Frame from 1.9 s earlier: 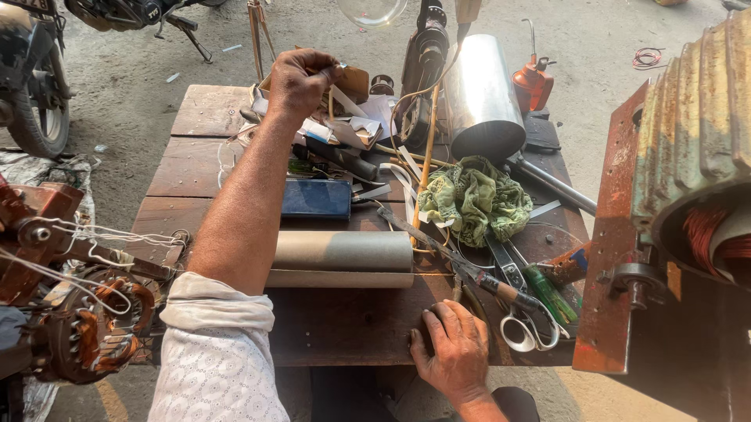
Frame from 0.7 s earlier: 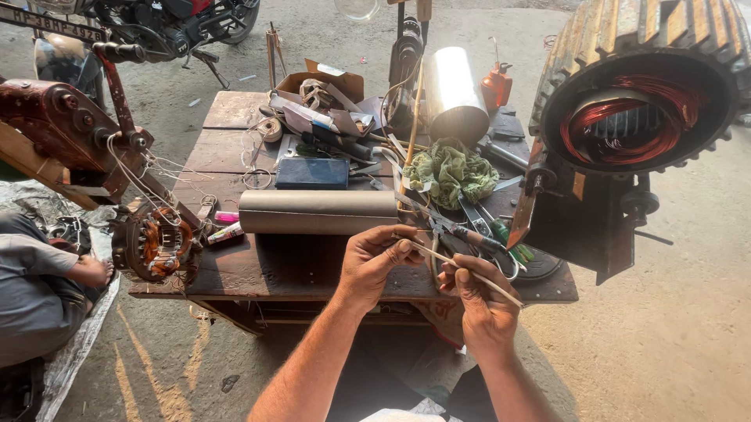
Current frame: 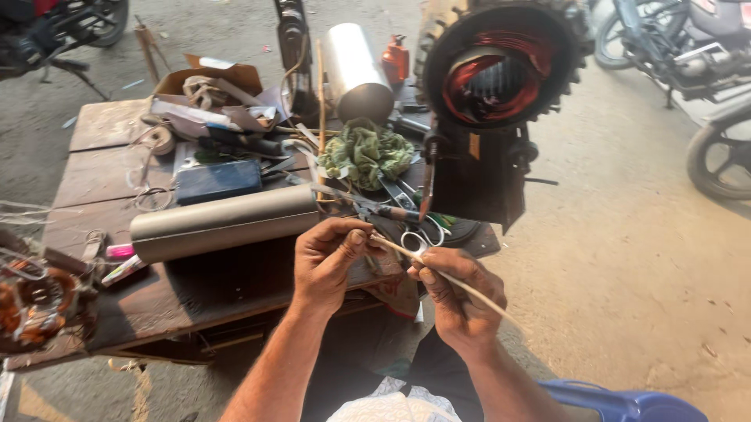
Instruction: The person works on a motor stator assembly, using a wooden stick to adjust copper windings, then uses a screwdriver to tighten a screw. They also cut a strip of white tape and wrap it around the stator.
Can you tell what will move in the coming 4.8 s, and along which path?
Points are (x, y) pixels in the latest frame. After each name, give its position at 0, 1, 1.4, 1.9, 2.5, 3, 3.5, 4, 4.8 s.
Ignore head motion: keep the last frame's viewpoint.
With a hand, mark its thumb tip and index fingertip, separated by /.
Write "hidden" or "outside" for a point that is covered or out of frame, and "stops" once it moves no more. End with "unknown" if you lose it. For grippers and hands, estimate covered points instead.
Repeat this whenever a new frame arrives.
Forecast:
large metal scissors: (405, 209) (405, 209) (405, 209) (405, 209) (403, 187) (447, 228) (425, 303) (412, 300) (393, 308)
short white insulation sleeve: (390, 244) (375, 249) (344, 232) (282, 227) (342, 228) (326, 266) (365, 227) (372, 239) (366, 222)
long thin beige sleeve: (467, 288) (442, 285) (432, 262) (397, 217) (332, 194) stops
left hand: (360, 236)/(368, 230) (348, 234)/(354, 238) (284, 234)/(300, 210) (241, 223)/(245, 226) (314, 238)/(314, 229) (331, 237)/(332, 228) (363, 233)/(354, 210) (372, 244)/(361, 227) (325, 229)/(325, 224)
right hand: (425, 273)/(429, 262) (427, 274)/(427, 262) (440, 256)/(435, 245) (415, 201)/(411, 209) (420, 215)/(422, 192) (446, 258)/(470, 251) (427, 338)/(435, 336) (412, 335)/(423, 338) (410, 345)/(408, 356)

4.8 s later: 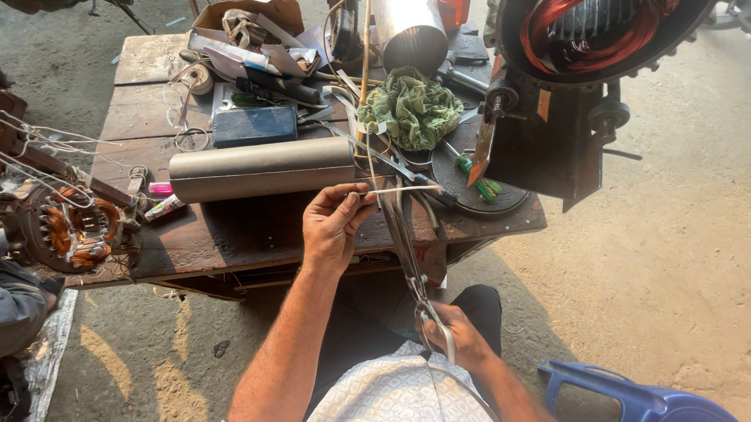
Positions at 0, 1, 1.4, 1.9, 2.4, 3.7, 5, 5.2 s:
large metal scissors: (415, 281) (431, 174) (436, 188) stops
short white insulation sleeve: (397, 190) (445, 106) outside outside (671, 15) hidden (658, 4) (658, 4)
long thin beige sleeve: (371, 162) hidden hidden hidden hidden hidden (371, 97) (408, 70)
left hand: (352, 194)/(353, 188) (452, 137)/(442, 100) outside outside (653, 5)/outside unknown
right hand: (431, 322)/(426, 331) (435, 214)/(440, 197) (432, 266)/(440, 250) (438, 289)/(447, 276) (437, 296)/(442, 284) (446, 282)/(451, 269) (565, 163)/(583, 155) (629, 73)/(661, 54)

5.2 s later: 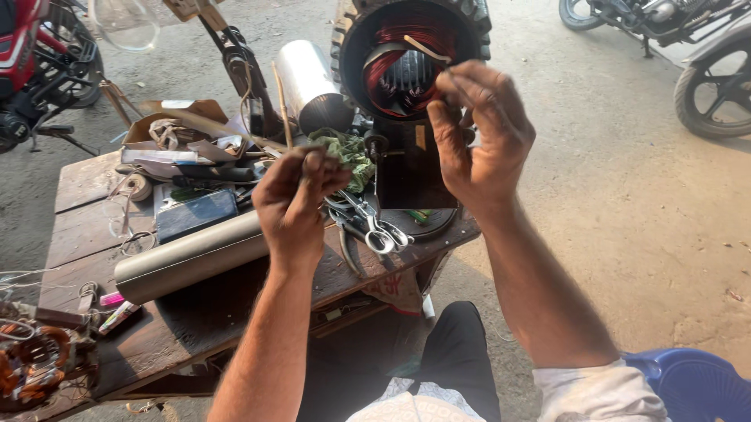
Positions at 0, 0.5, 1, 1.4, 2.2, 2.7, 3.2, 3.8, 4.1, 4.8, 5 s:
large metal scissors: (371, 219) (371, 219) (371, 219) (371, 219) (367, 225) (371, 220) (370, 216) (373, 220) (380, 240) (382, 259) (382, 227)
short white insulation sleeve: (426, 49) (389, 63) (413, 45) (404, 68) (430, 60) stops
long thin beige sleeve: (264, 142) (260, 34) (365, 91) (366, 103) (360, 99) (395, 95) (396, 68) (329, 185) (315, 187) (290, 224) (291, 196)
left hand: (315, 164)/(323, 153) (336, 61)/(351, 39) (334, 126)/(338, 107) (350, 132)/(351, 116) (363, 117)/(360, 93) (408, 82)/(405, 49) (419, 90)/(414, 63) (326, 195)/(330, 182) (316, 199)/(317, 191) (329, 204)/(327, 196) (311, 164)/(318, 154)
right hand: (430, 99)/(439, 82) (398, 63)/(399, 52) (412, 69)/(423, 51) (403, 76)/(409, 66) (359, 271)/(364, 262) (366, 277)/(370, 255) (366, 277)/(372, 265) (383, 239)/(394, 223) (381, 267)/(390, 262) (388, 289)/(390, 291) (396, 258)/(410, 253)

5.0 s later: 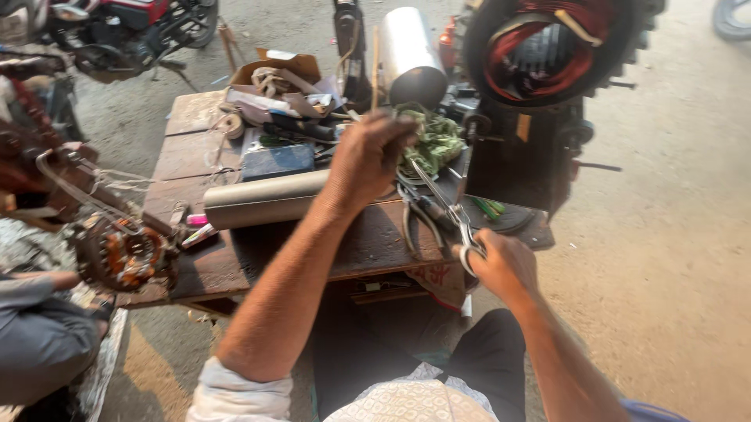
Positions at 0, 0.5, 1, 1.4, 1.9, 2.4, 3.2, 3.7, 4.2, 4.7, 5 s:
large metal scissors: (455, 215) (468, 210) (468, 210) (468, 210) (468, 210) (468, 210) (468, 210) (468, 210) (461, 205) (481, 219) (558, 292)
short white insulation sleeve: (577, 28) (577, 28) (548, 19) (537, 21) hidden hidden hidden hidden (573, 38) stops
long thin beige sleeve: (382, 161) (448, 15) (443, 18) (442, 18) hidden hidden outside (450, 11) (528, 41) (546, 47) (552, 43)
left hand: (411, 133)/(421, 125) (510, 22)/(521, 15) (505, 23)/(520, 6) (513, 23)/(524, 8) (496, 40)/(509, 36) unknown
right hand: (462, 249)/(477, 248) (525, 152)/(532, 147) (553, 29)/(560, 11) (547, 28)/(549, 17) (506, 32)/(501, 20) (438, 15)/outside (608, 64)/(638, 53) (579, 195)/(588, 194) (470, 228)/(474, 216) (485, 253)/(500, 258) (586, 360)/(570, 344)

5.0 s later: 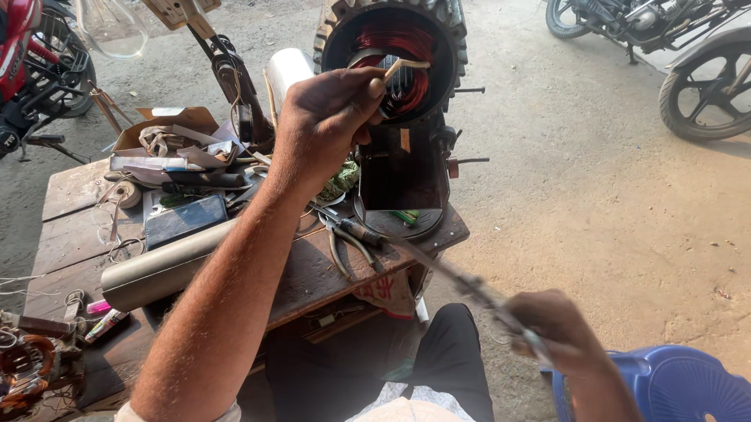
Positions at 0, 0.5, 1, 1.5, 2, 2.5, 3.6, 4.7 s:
large metal scissors: (469, 285) (467, 179) (459, 178) (396, 305) (344, 244) (335, 219) stops
long thin beige sleeve: (388, 74) (383, 81) (375, 88) hidden hidden hidden hidden hidden
left hand: (375, 91)/(382, 76) (382, 88)/(386, 84) (373, 91)/(375, 82) (274, 156)/(273, 152) (308, 174)/(294, 157) (382, 45)/outside (373, 90)/(355, 44) (397, 70)/(395, 26)
right hand: (510, 338)/(497, 327) (495, 250)/(496, 241) (476, 245)/(479, 236) (425, 338)/(429, 331) (372, 257)/(369, 250) (350, 281)/(344, 267) (352, 50)/(378, 63) (347, 72)/(357, 48)

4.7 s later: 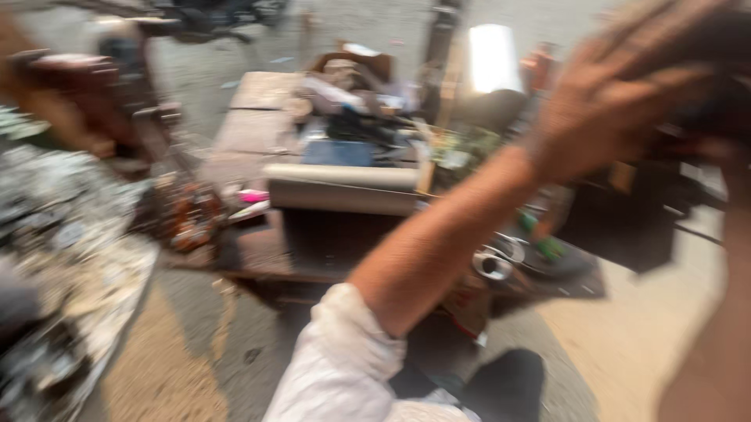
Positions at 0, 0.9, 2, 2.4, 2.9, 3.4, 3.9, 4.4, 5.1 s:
short white insulation sleeve: (686, 99) (686, 99) (686, 99) (686, 99) (686, 99) (686, 99) (686, 99) (686, 99) (749, 86)
yellow wooden stick: (444, 100) (444, 100) (444, 100) (444, 100) (536, 120) (710, 254) outside outside outside
large motor stator with copper windings on stand: (698, 76) (698, 76) (698, 76) (698, 76) (698, 76) (698, 76) (698, 76) (698, 76) (720, 100)
right hand: (591, 93)/(624, 73) (572, 299)/(578, 295) (478, 369)/(482, 360) (456, 377)/(458, 369) (481, 384)/(483, 377) (515, 305)/(557, 277) (502, 291)/(505, 267) outside/(740, 383) outside

